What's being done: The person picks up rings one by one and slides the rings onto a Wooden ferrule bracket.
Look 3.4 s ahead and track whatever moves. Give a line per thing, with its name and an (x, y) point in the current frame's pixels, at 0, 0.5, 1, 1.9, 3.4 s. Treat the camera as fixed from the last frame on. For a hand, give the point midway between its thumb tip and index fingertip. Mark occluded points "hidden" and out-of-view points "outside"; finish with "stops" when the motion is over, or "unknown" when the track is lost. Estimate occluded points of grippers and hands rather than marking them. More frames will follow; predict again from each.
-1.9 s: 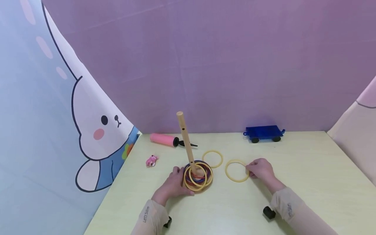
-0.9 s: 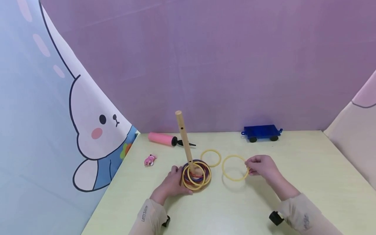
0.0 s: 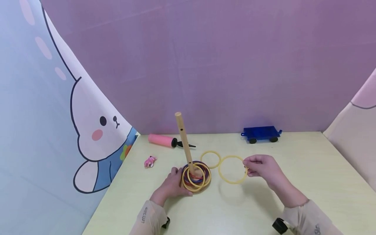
yellow plastic ring: (233, 170) (229, 167) (223, 163) (208, 147) (185, 122)
right hand: (243, 163) (240, 160) (234, 155) (220, 140) (198, 116)

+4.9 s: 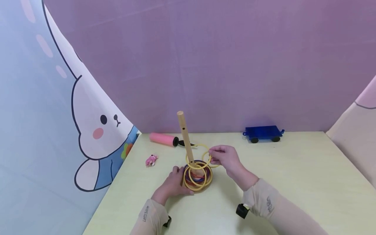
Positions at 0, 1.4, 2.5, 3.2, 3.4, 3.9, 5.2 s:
yellow plastic ring: (212, 159) (212, 159) (212, 159) (212, 159) (212, 159) (217, 163) (229, 173)

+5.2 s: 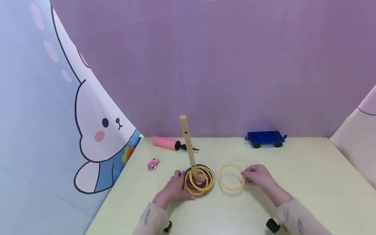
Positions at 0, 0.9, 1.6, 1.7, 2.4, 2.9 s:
yellow plastic ring: (231, 178) (233, 168) (223, 163) (222, 163) (214, 156) (204, 147)
right hand: (242, 175) (244, 165) (235, 159) (234, 159) (226, 152) (217, 143)

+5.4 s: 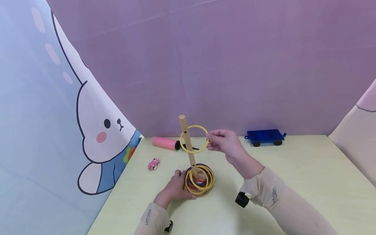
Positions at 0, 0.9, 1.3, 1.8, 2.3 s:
yellow plastic ring: (194, 139) (199, 155) (200, 162) (201, 171) (202, 174)
right hand: (206, 136) (210, 153) (210, 160) (211, 168) (212, 171)

